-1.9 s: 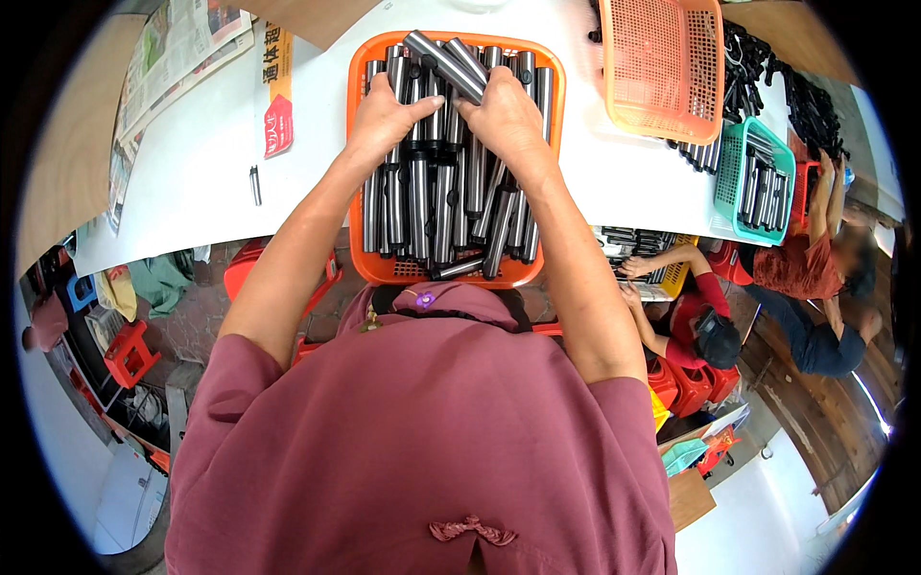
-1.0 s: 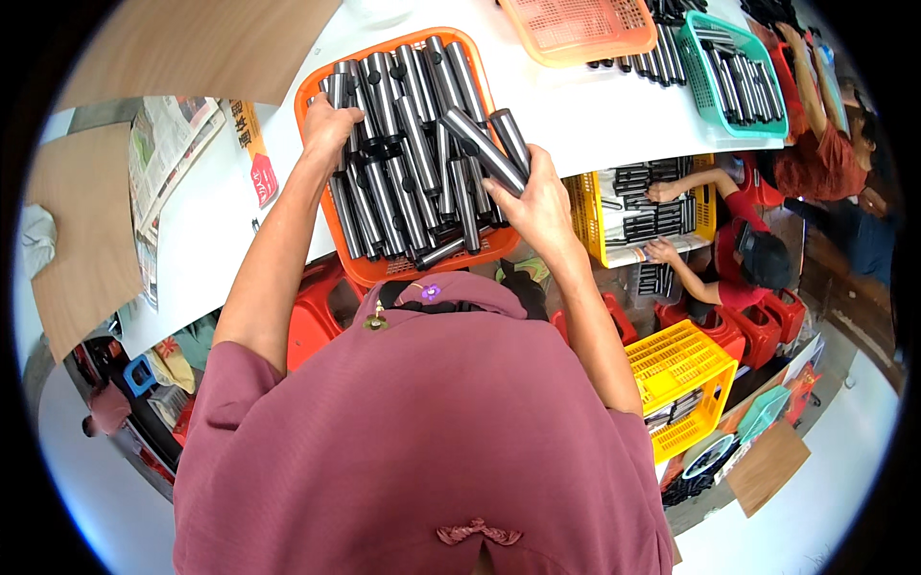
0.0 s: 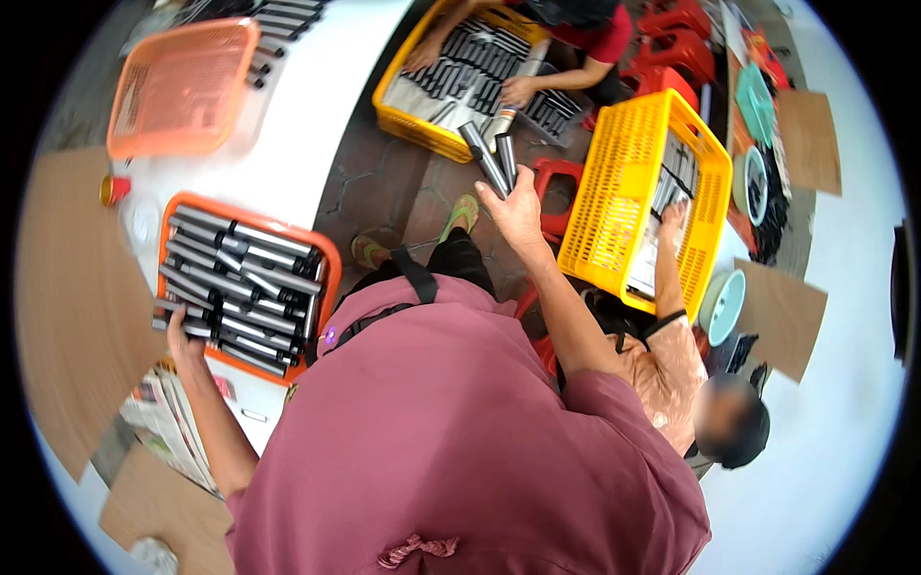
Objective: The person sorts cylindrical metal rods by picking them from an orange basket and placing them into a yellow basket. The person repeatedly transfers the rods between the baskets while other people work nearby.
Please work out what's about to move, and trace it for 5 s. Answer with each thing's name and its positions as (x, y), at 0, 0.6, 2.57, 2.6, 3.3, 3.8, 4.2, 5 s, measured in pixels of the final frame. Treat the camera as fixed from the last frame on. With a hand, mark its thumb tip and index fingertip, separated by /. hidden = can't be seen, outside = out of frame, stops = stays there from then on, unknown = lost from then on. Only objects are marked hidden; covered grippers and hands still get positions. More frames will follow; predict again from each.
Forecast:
pair of metal rods: (492, 158) (671, 199) (620, 214) (620, 214) (615, 207) (618, 206) (612, 207) (634, 212)
bunch of metal rods: (183, 318) (138, 293) (467, 118) (467, 118) (479, 124) (490, 127) (485, 137) (487, 147)
left hand: (181, 305)/(181, 294) (132, 290)/(130, 260) (476, 107)/(462, 111) (476, 108)/(462, 112) (487, 118)/(474, 119) (499, 123)/(483, 123) (494, 134)/(480, 133) (499, 142)/(481, 141)
right hand: (482, 187)/(518, 169) (645, 198)/(664, 216) (604, 226)/(609, 232) (604, 226)/(609, 232) (601, 219)/(603, 224) (603, 217)/(607, 223) (596, 222)/(601, 227) (633, 212)/(636, 217)

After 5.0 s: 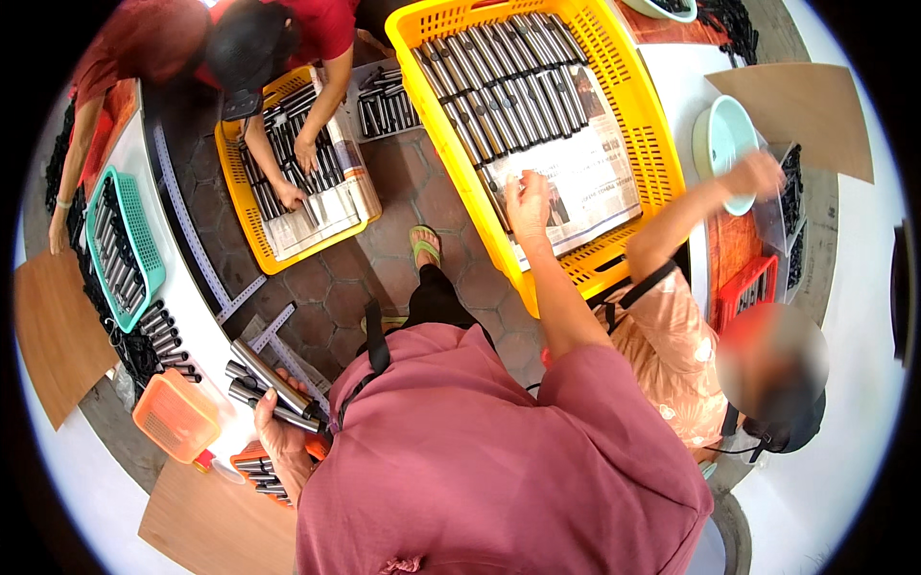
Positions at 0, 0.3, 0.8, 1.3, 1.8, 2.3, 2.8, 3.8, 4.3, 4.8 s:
bunch of metal rods: (275, 388) (275, 362) (296, 330) (297, 338) (286, 352) (292, 352) (294, 321) (308, 328) (322, 321) (315, 299)
metal rod with black cap: hidden hidden (311, 296) (506, 168) (508, 195) stops
metal rod with black cap: hidden hidden hidden hidden hidden hidden (297, 293) (517, 187) (514, 188) (501, 193)
left hand: (271, 391)/(276, 371) (287, 359)/(285, 340) (309, 324)/(294, 296) (304, 327)/(296, 306) (292, 341)/(281, 323) (296, 341)/(286, 324) (303, 305)/(295, 284) (289, 297)/(305, 309) (300, 299)/(317, 307) (290, 284)/(317, 285)
right hand: (505, 179)/(517, 175) (333, 240)/(335, 221) (296, 301)/(294, 290) (486, 164)/(498, 163) (504, 198)/(517, 191) (502, 187)/(509, 179) (322, 322)/(320, 286) (515, 197)/(527, 191) (514, 187)/(524, 183) (352, 302)/(347, 266)

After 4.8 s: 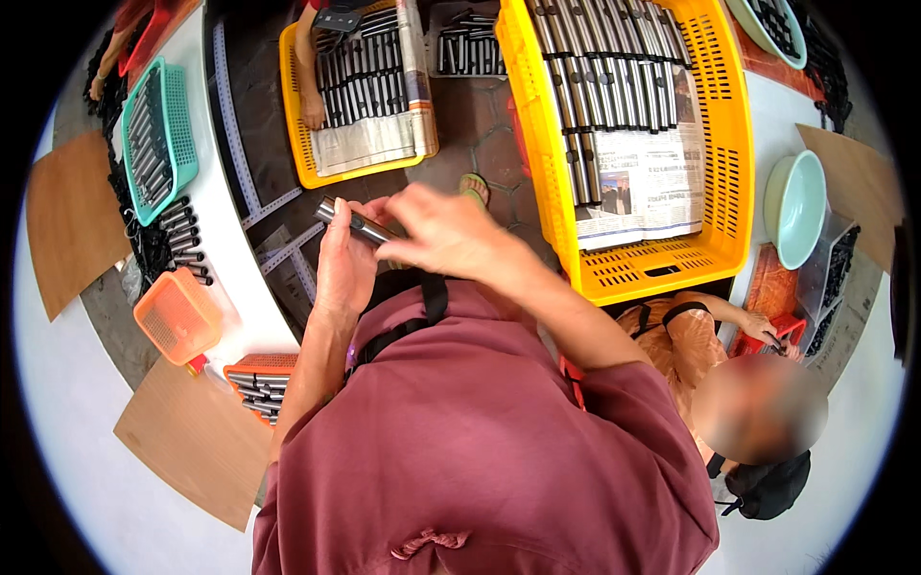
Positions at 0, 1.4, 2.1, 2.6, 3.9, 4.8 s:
bunch of metal rods: (360, 226) (613, 176) hidden hidden hidden (614, 176)
metal rod with black cap: hidden hidden (303, 379) (292, 377) (544, 154) (625, 173)
pair of metal rods: hidden hidden (259, 404) (257, 398) (245, 391) (268, 322)
left hand: (336, 203)/(366, 210) (312, 287)/(321, 275) (273, 413)/(273, 414) (261, 385)/(254, 393) (226, 387)/(220, 362) (244, 305)/(247, 280)
right hand: (400, 238)/(403, 199) (615, 160)/(632, 157) (272, 323)/(259, 309) (315, 388)/(282, 379) (528, 169)/(552, 159) (624, 170)/(632, 168)

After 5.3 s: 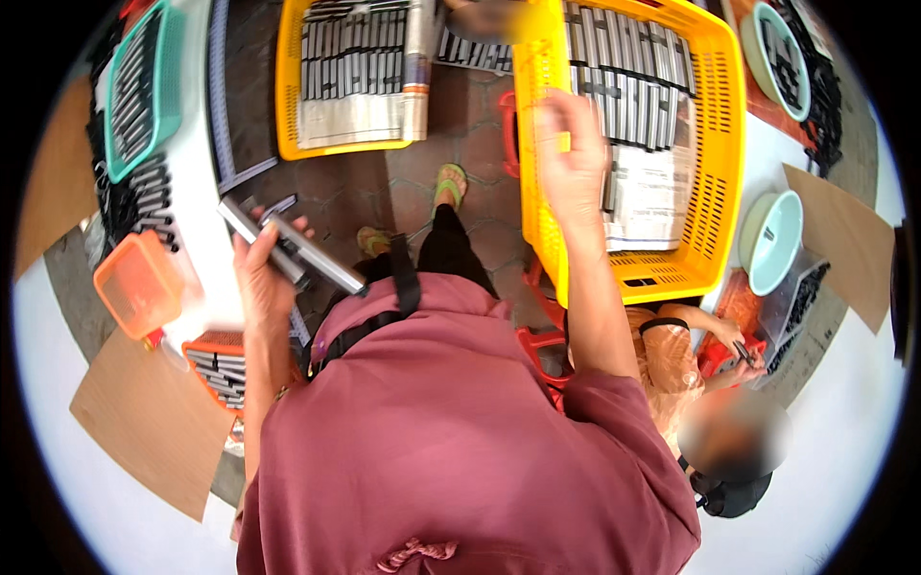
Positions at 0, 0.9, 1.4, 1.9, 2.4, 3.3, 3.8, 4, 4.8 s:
pair of metal rods: (285, 247) (286, 236) (288, 242) (353, 197) (655, 172) (634, 175) hidden hidden hidden
left hand: (272, 227)/(262, 212) (276, 216)/(287, 210) (282, 223)/(289, 216) (355, 201)/(359, 173) (340, 222)/(348, 211) (287, 287)/(292, 276) (234, 407)/(235, 402) (260, 404)/(260, 403) (256, 393)/(262, 385)
right hand: (535, 125)/(543, 109) (622, 182)/(633, 180) (621, 176)/(632, 172) (366, 240)/(371, 214) (641, 181)/(654, 188) (630, 178)/(640, 180) (629, 98)/(633, 91) (297, 180)/(293, 166) (276, 400)/(267, 379)

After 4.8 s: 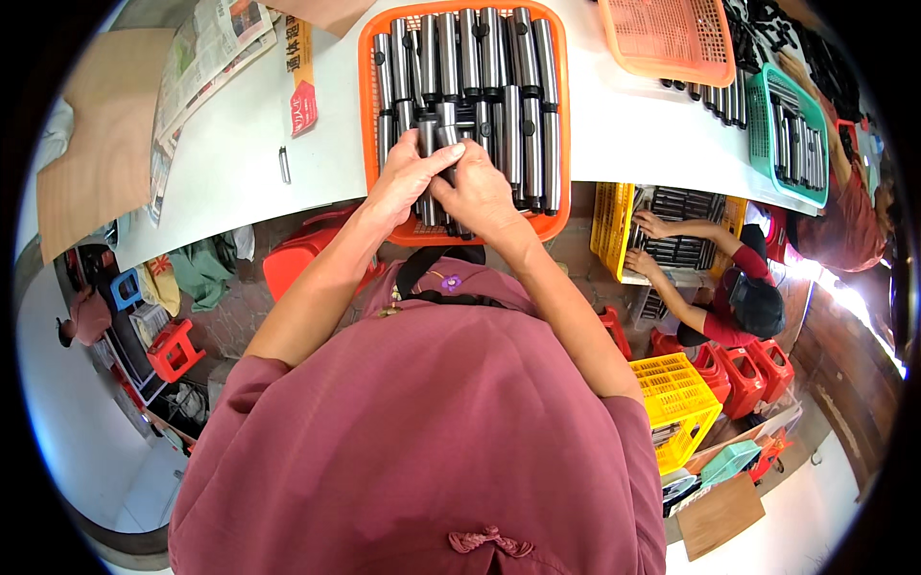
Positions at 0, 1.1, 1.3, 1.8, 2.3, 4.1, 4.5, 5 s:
metal rod with black cap: (466, 165) (638, 458) (611, 451) (594, 431) stops
bunch of metal rods: (436, 151) (634, 263) (651, 292) (671, 326) (672, 330) (681, 373) (676, 357) (670, 354)
metal rod with black cap: hidden hidden hidden hidden hidden (595, 448) (585, 432) (587, 433)
left hand: (456, 144)/(444, 137) (653, 265)/(653, 252) (669, 294)/(664, 278) (687, 328)/(678, 305) (687, 333)/(681, 309) (690, 372)/(685, 363) (687, 352)/(682, 345) (683, 347)/(675, 344)
right hand: (430, 176)/(460, 154) (636, 444)/(634, 452) (603, 440)/(599, 446) (590, 427)/(589, 429) (600, 435)/(599, 439) (592, 444)/(590, 448) (584, 431)/(584, 433) (590, 431)/(590, 434)

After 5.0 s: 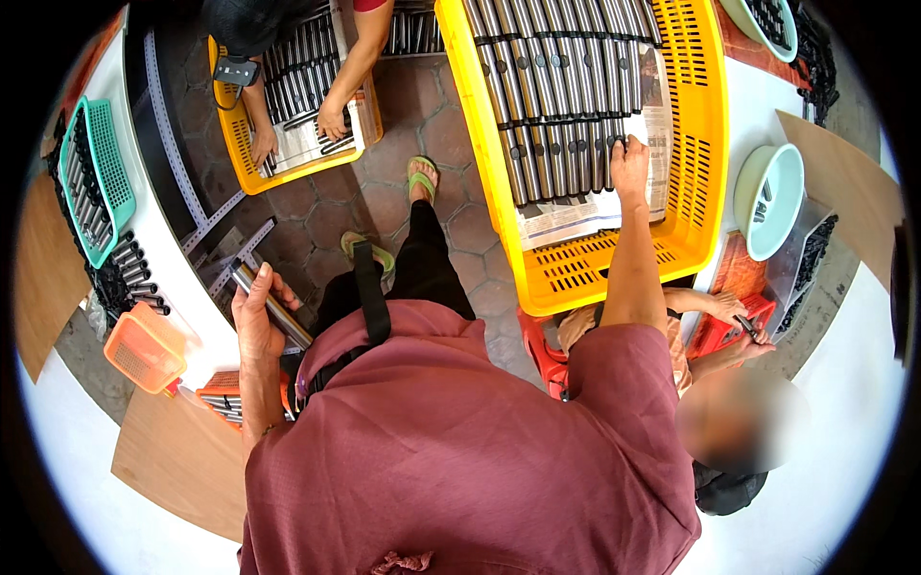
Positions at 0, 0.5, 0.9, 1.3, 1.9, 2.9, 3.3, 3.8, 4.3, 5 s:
bunch of metal rods: (272, 305) (269, 319) (265, 321) (266, 315) (267, 319) (272, 324) (273, 322) (269, 263) (280, 264) (305, 218)
left hand: (263, 265)/(269, 278) (262, 285)/(264, 293) (256, 286)/(260, 294) (257, 283)/(260, 290) (258, 288)/(262, 296) (262, 291)/(265, 299) (264, 288)/(266, 296) (256, 235)/(262, 232) (265, 242)/(272, 236) (328, 229)/(316, 221)
right hand: (618, 142)/(629, 135) (509, 120)/(506, 104) (496, 116)/(501, 91) (511, 104)/(528, 82) (536, 92)/(563, 82) (593, 82)/(615, 81) (602, 82)/(625, 77) (480, 76)/(479, 70) (636, 77)/(655, 74) (306, 216)/(306, 163)

